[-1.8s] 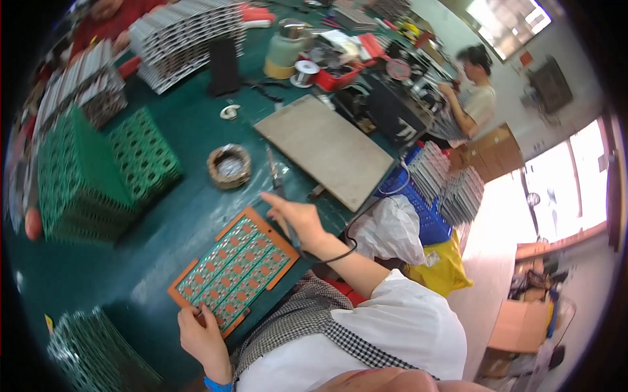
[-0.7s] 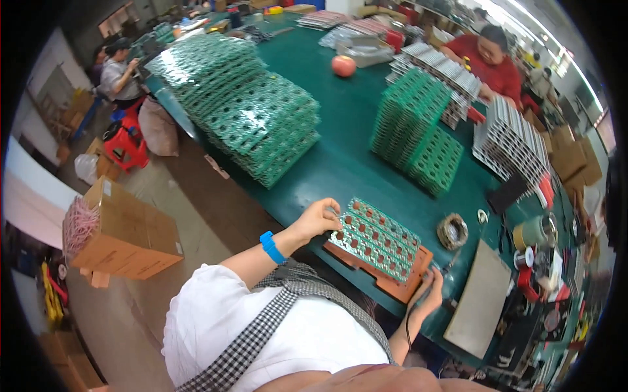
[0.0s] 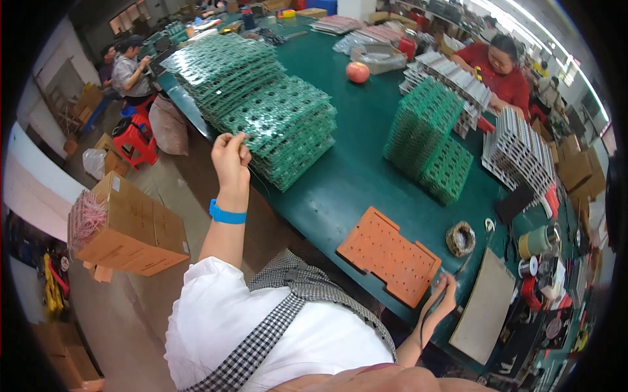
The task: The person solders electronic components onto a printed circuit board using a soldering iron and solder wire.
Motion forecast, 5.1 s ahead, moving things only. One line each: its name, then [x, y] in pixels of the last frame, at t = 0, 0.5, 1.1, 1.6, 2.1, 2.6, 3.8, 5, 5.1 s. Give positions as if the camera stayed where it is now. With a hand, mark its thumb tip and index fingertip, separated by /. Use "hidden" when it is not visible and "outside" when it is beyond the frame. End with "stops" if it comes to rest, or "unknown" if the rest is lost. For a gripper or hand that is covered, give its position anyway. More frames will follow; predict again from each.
soldering iron: [446, 284] [482, 198] [504, 208] [457, 269] [446, 279] [440, 267] [449, 256] [463, 371] [464, 369]
green circuit board panel: [448, 167] [448, 167] [478, 165] [402, 237] [392, 251] [390, 254] stops
left hand: [242, 132]/[232, 136] [226, 130]/[222, 135] [272, 174]/[270, 160] [325, 198]/[338, 197] [352, 264]/[364, 253] [351, 259]/[365, 251] [355, 240]/[367, 233] [347, 250]/[358, 244] [350, 245]/[362, 238]
right hand: [446, 278]/[447, 271] [466, 194]/[476, 191] [488, 195]/[502, 194] [435, 284]/[436, 272] [425, 293]/[431, 283] [421, 284]/[426, 274] [435, 272]/[438, 257] [471, 355]/[471, 366] [473, 354]/[473, 366]

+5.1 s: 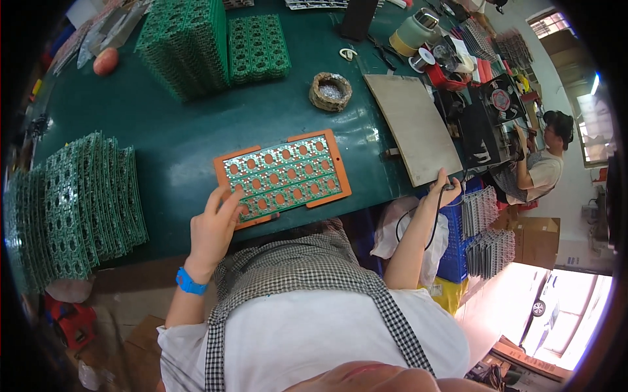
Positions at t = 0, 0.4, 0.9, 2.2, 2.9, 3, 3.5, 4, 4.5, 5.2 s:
soldering iron: [448, 185] [479, 209] [358, 143] [462, 186] [490, 188] [500, 190] [535, 232] [474, 156] [388, 172] [358, 158]
flat gray rectangular plate: [416, 126] [418, 138] [275, 185] [411, 122] stops
thin solder wire: hidden hidden hidden hidden [342, 238] [347, 240] [439, 251] [296, 274] [267, 262] [230, 245]
left hand: [239, 209]/[240, 193] [191, 199]/[191, 175] [207, 192]/[198, 184] [266, 209]/[273, 198] [220, 273]/[221, 273] [197, 262]/[199, 261] [145, 304]/[154, 281] [127, 346]/[131, 339] [221, 279]/[216, 258] [191, 201]/[192, 199]
right hand: [443, 168]/[453, 176] [471, 193]/[477, 194] [345, 158]/[348, 153] [434, 176]/[444, 185] [468, 186]/[487, 192] [486, 196]/[500, 200] [524, 229]/[532, 236] [440, 166]/[464, 168] [345, 190]/[367, 189] [337, 177]/[346, 170]

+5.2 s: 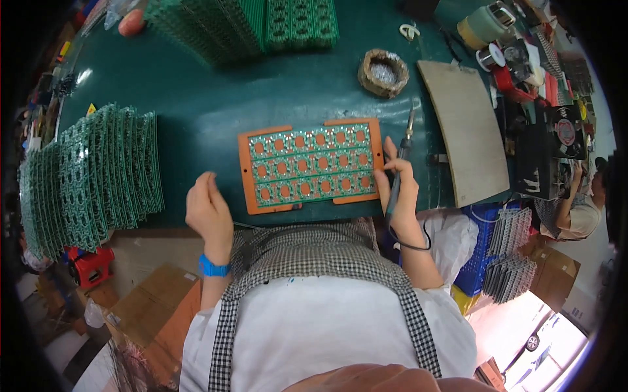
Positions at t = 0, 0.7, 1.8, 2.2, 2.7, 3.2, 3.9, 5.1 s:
soldering iron: [402, 157] [406, 149] [425, 171] [413, 177] [405, 175] [415, 202] [405, 198] [412, 219]
thin solder wire: [245, 226] [92, 300] [297, 169] [361, 137] [365, 140] [364, 160] [365, 159] [367, 180]
left hand: [210, 177]/[212, 173] [97, 308]/[94, 293] [330, 137]/[332, 130] [347, 147]/[353, 136] [352, 154]/[357, 140] [345, 174]/[354, 159] [351, 180]/[356, 158] [353, 191]/[358, 182]
right hand: [375, 172]/[387, 168] [387, 159]/[387, 155] [425, 191]/[427, 172] [418, 176]/[418, 170] [408, 175]/[408, 168] [423, 197]/[420, 197] [410, 194]/[409, 190] [422, 220]/[418, 214]

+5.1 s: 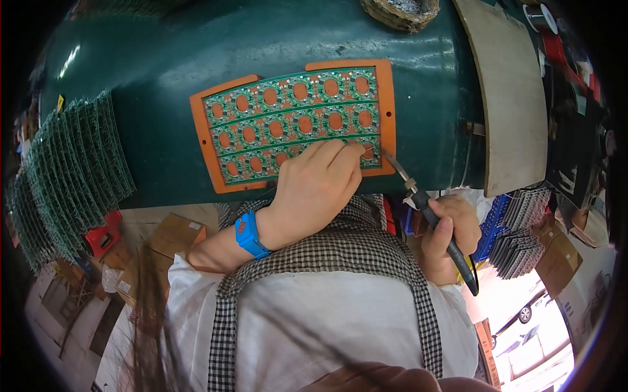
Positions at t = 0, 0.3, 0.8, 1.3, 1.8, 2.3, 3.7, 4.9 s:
soldering iron: [426, 210] [422, 208] [413, 210] [420, 200] [410, 183] [417, 155] [396, 141] [396, 178]
thin solder wire: [371, 148] [377, 149] [357, 155] [353, 140] [360, 126] [356, 92] [341, 84] [347, 117]
left hand: [351, 161]/[358, 150] [359, 163]/[367, 150] [343, 168]/[342, 164] [337, 152]/[341, 145] [340, 144]/[346, 131] [342, 113]/[343, 100] [335, 99]/[329, 93] [331, 131]/[337, 121]
right hand: [439, 214]/[435, 203] [431, 210]/[430, 201] [426, 214]/[424, 206] [431, 207]/[429, 198] [419, 183]/[418, 178] [426, 152]/[425, 147] [407, 144]/[408, 138] [404, 180]/[404, 169]

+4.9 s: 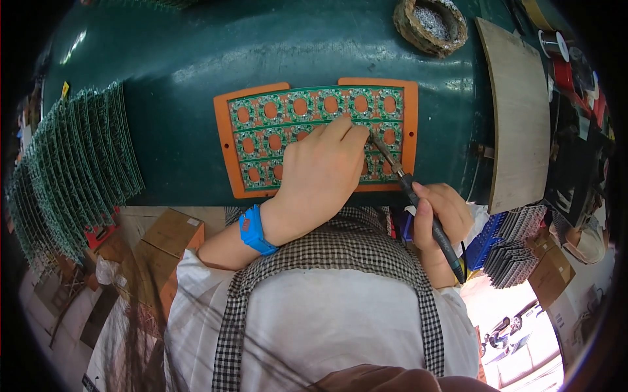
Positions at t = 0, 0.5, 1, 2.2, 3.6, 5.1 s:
soldering iron: [412, 193] [409, 215] [413, 224] [403, 198] [400, 202] [396, 173]
thin solder wire: [370, 131] [367, 159] [357, 160] [354, 136] hidden [345, 108]
left hand: [353, 143]/[360, 135] [355, 175]/[356, 167] [340, 174]/[348, 163] [338, 154]/[342, 146] [51, 130]/[47, 137] [325, 123]/[332, 113]
right hand: [419, 195]/[420, 185] [418, 221]/[418, 210] [424, 232]/[421, 219] [412, 198]/[410, 187] [408, 207]/[407, 197] [400, 176]/[399, 163]

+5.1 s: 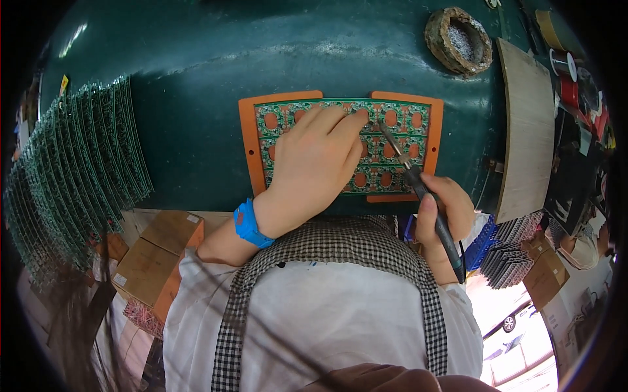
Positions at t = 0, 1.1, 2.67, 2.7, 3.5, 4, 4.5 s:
soldering iron: [418, 185] [401, 230] [409, 187] [409, 187] [387, 172] [475, 157] [395, 214]
thin solder wire: [373, 120] [365, 172] [352, 123] [352, 123] [339, 111] [340, 128] [341, 144]
left hand: [352, 133]/[360, 123] [347, 181]/[356, 173] [336, 139]/[338, 131] [338, 137]/[339, 129] [331, 125]/[327, 122] [316, 143]/[316, 135] [326, 157]/[328, 151]
right hand: [422, 189]/[422, 176] [411, 237]/[411, 224] [419, 193]/[416, 182] [418, 190]/[415, 179] [397, 176]/[395, 165] [471, 176]/[477, 161] [402, 222]/[405, 205]

